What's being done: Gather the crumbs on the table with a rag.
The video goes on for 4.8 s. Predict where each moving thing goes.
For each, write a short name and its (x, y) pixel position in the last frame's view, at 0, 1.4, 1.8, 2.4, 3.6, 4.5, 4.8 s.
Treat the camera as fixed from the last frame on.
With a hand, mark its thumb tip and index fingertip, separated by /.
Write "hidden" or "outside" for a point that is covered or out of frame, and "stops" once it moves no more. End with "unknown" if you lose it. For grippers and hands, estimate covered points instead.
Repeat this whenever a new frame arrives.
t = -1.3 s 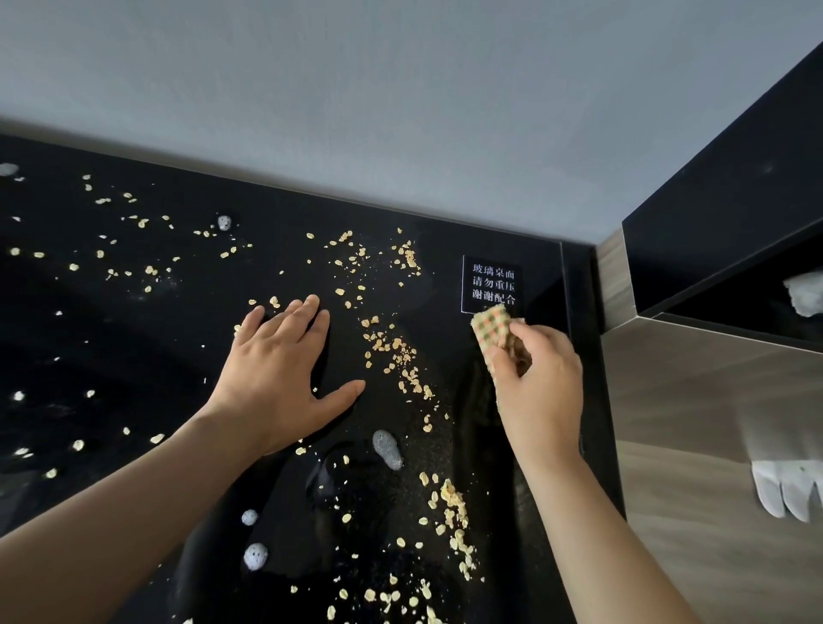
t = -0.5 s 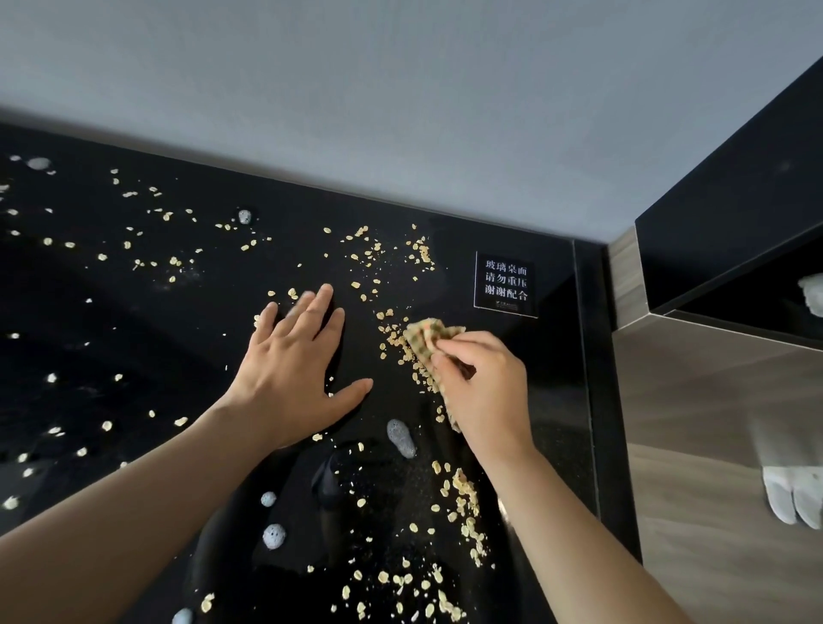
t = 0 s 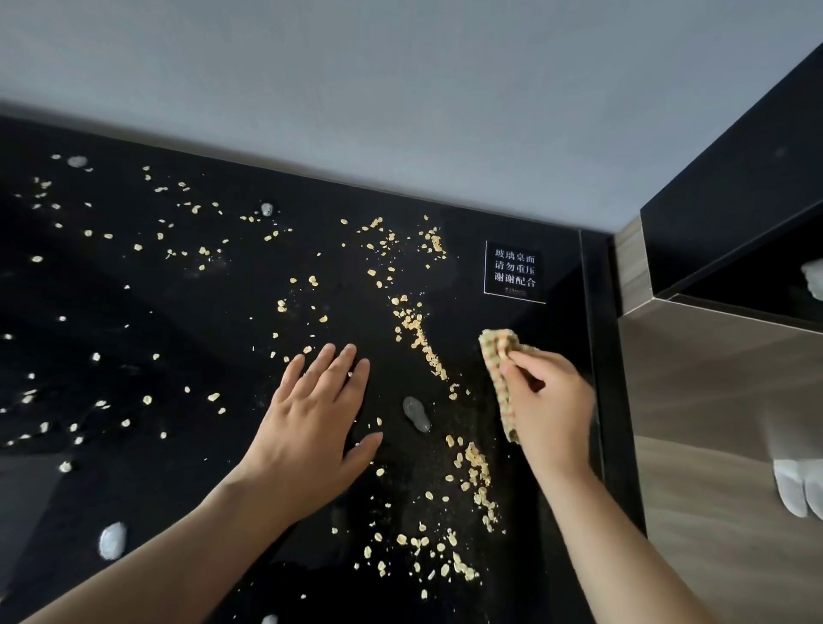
checkered rag: (500, 373) (529, 450) (474, 482) (443, 518) outside outside outside
oat flake crumbs: (427, 354) (427, 354) (425, 484) (408, 510) (412, 540) stops
left hand: (377, 435)/(355, 375) (391, 472)/(360, 366) (362, 523)/(336, 399) (359, 613)/(325, 463) outside outside outside
right hand: (505, 365)/(508, 349) (536, 438)/(539, 419) (484, 470)/(486, 446) (459, 509)/(460, 483) outside outside outside

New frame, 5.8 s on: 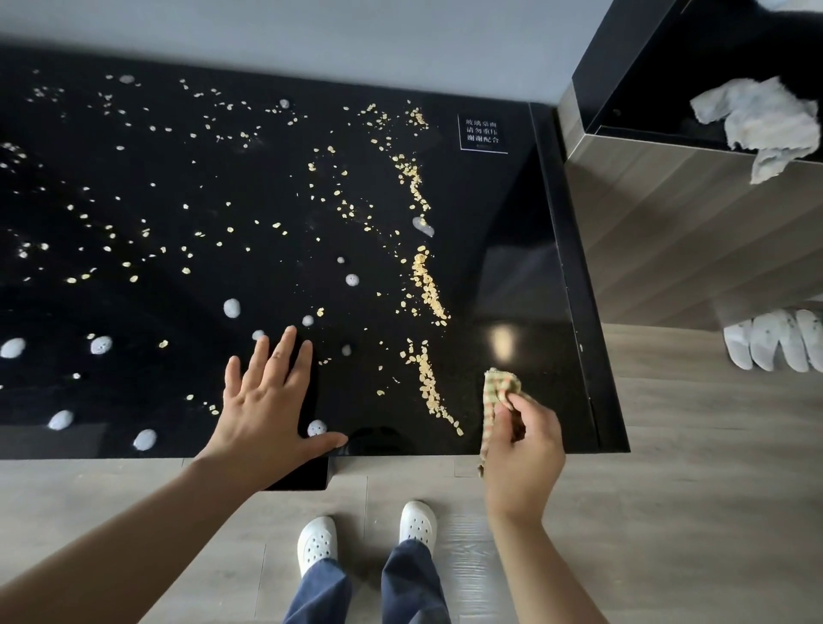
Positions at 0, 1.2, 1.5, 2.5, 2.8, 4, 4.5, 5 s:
checkered rag: (496, 408) (472, 409) (417, 406) (473, 304) (405, 317) (399, 258) (437, 215) (452, 195)
oat flake crumbs: (430, 293) (430, 293) (427, 292) (417, 284) (399, 302) (371, 306) (366, 291) (365, 279)
left hand: (349, 432)/(306, 336) (349, 432)/(299, 342) (350, 428)/(297, 331) (328, 321)/(295, 257) (327, 328)/(297, 270) (320, 262)/(301, 262) (327, 217)/(291, 189) (328, 223)/(292, 198)
right hand: (502, 407)/(507, 394) (480, 404)/(486, 389) (421, 410)/(425, 395) (480, 295)/(486, 283) (417, 314)/(418, 302) (406, 257)/(406, 245) (444, 211)/(444, 203) (457, 184)/(459, 178)

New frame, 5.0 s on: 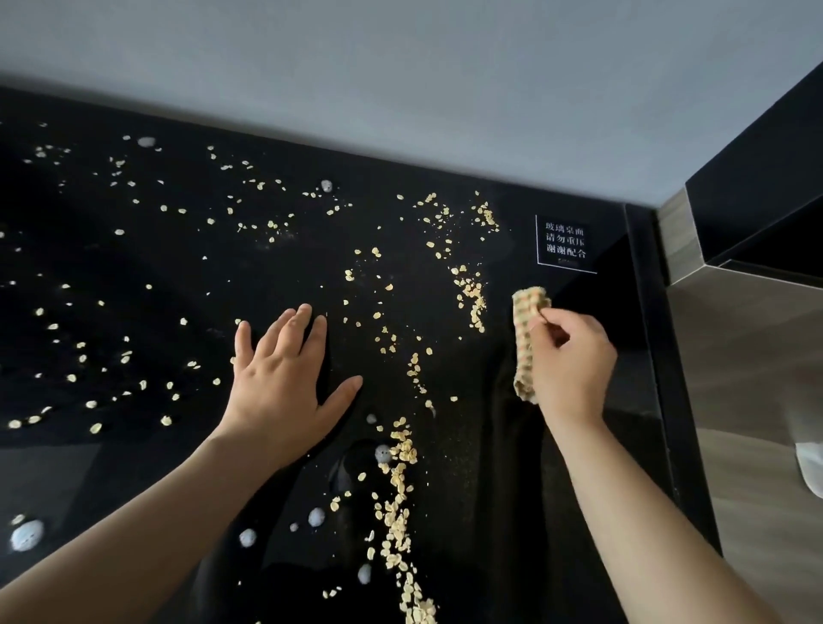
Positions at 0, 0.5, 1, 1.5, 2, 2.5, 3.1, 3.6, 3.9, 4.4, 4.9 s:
checkered rag: (526, 335) (481, 337) (422, 329) (468, 280) (515, 238) (484, 236) (441, 249) (442, 206) (432, 207) (376, 213) (427, 174)
oat flake crumbs: (401, 463) (401, 463) (402, 416) (400, 384) (399, 318) (399, 318) (399, 318) (399, 318) (399, 318) (398, 314) (400, 325)
left hand: (360, 375)/(318, 319) (345, 374)/(319, 326) (333, 340)/(317, 322) (361, 315)/(332, 262) (357, 304)/(318, 259) (361, 301)/(319, 272) stops
right hand: (535, 323)/(537, 313) (492, 324)/(494, 311) (432, 321)/(431, 308) (477, 279)/(475, 268) (524, 228)/(523, 220) (495, 222)/(491, 213) (446, 231)/(442, 223) (443, 199)/(442, 189) (434, 187)/(431, 177) (381, 211)/(377, 205) (435, 177)/(432, 171)

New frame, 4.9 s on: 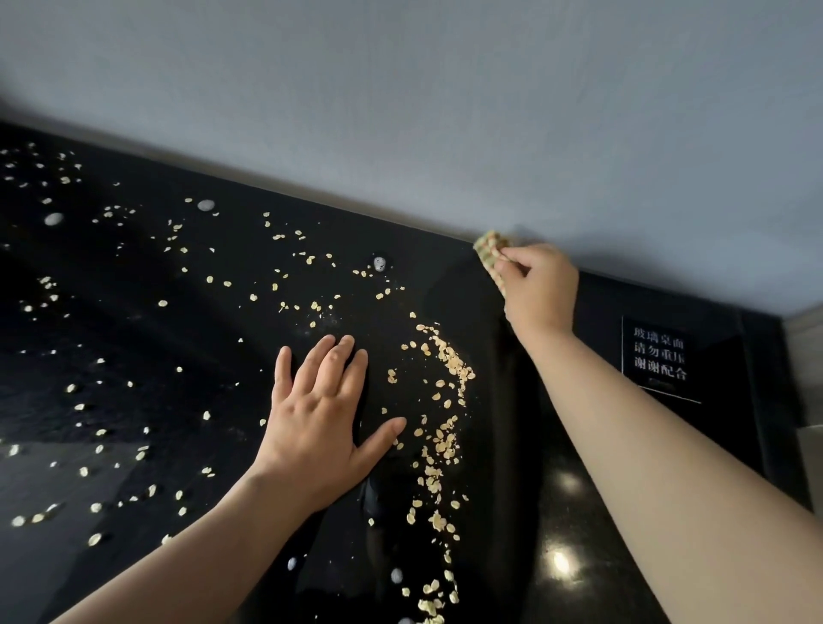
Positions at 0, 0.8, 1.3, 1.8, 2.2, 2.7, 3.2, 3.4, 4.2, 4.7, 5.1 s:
checkered rag: (492, 257) (430, 337) (454, 355) (508, 426) (434, 422) (406, 415) (486, 511) (398, 527) outside (534, 473) (453, 585)
oat flake crumbs: (444, 444) (441, 453) (437, 472) (426, 513) (413, 541) (412, 523) (429, 557) (408, 578) outside outside outside
left hand: (401, 417)/(358, 365) (403, 430)/(358, 363) (378, 473)/(352, 381) (334, 569)/(327, 465) (338, 587)/(329, 456) (337, 587)/(330, 461) (337, 595)/(329, 459) (320, 612)/(322, 457) outside/(268, 558) outside/(268, 560) outside/(269, 557)
right hand: (502, 262)/(499, 253) (443, 338)/(441, 324) (468, 363)/(468, 348) (521, 422)/(520, 405) (454, 418)/(455, 399) (421, 411)/(419, 393) (495, 520)/(500, 496) (418, 532)/(418, 508) outside/(391, 595) (548, 469)/(547, 453) (471, 569)/(473, 543)

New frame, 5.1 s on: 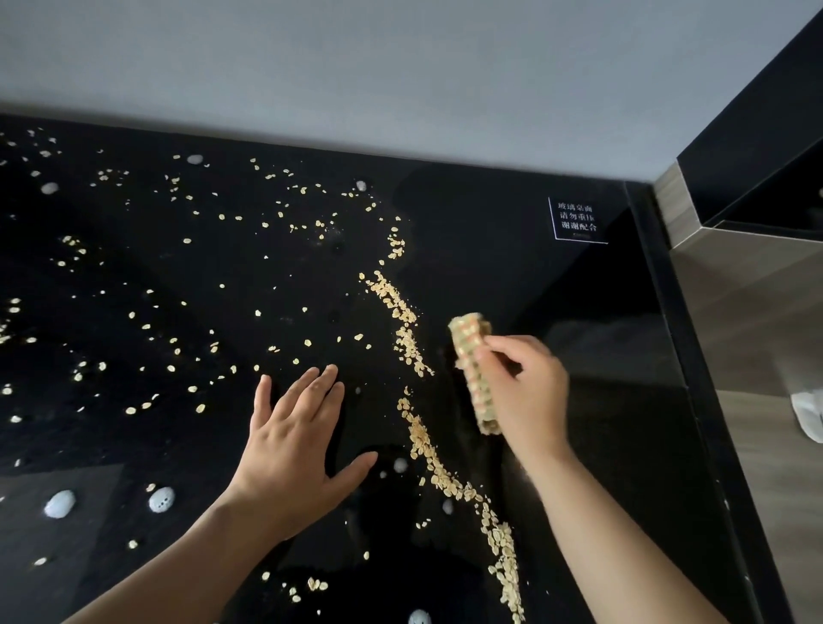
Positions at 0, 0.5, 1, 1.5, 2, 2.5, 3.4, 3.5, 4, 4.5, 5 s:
checkered rag: (473, 365) (421, 399) (559, 492) (467, 477) (521, 558) (526, 596) (453, 474) (407, 489) (446, 431) (453, 386) (422, 431)
oat flake crumbs: (418, 431) (414, 428) (419, 437) (413, 425) (420, 452) (423, 466) (412, 450) (401, 452) (403, 434) (354, 455) (354, 455)
left hand: (374, 455)/(338, 396) (364, 451)/(333, 397) (374, 480)/(356, 415) (383, 516)/(362, 443) (406, 516)/(365, 447) (370, 590)/(350, 480) (321, 570)/(299, 478) (317, 567)/(298, 479) (307, 560)/(297, 481) (271, 490)/(279, 415) (279, 469)/(270, 380)
right hand: (483, 351)/(480, 337) (436, 399)/(435, 386) (570, 485)/(573, 466) (484, 472)/(481, 454) (531, 569)/(532, 547) (536, 592)/(541, 571) (462, 475)/(465, 456) (419, 490)/(422, 471) (457, 430)/(459, 413) (466, 381)/(468, 364) (433, 420)/(438, 401)

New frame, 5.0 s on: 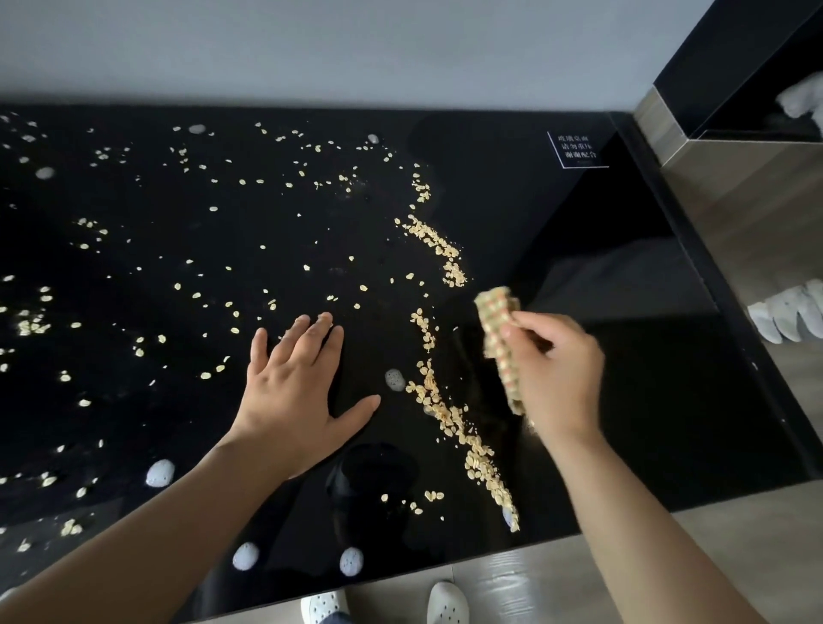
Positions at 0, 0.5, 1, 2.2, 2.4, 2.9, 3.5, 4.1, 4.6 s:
checkered rag: (499, 341) (468, 409) (493, 272) (455, 186) (430, 181) (443, 155) (408, 157) (374, 180) (393, 115)
oat flake crumbs: (431, 380) (430, 381) (416, 348) (416, 348) (403, 315) (402, 300) (402, 300) (399, 283) (400, 278)
left hand: (380, 394)/(338, 325) (381, 398)/(336, 324) (379, 383)/(337, 344) (354, 255)/(312, 231) (354, 251)/(315, 243) (346, 253)/(316, 246) (343, 247)/(317, 246) (329, 230)/(313, 235) (323, 218)/(262, 191)
right hand: (509, 328)/(509, 311) (479, 410)/(476, 393) (504, 260)/(505, 246) (465, 175)/(460, 167) (444, 176)/(437, 171) (449, 140)/(444, 134) (413, 145)/(407, 139) (380, 176)/(374, 172) (400, 104)/(394, 105)

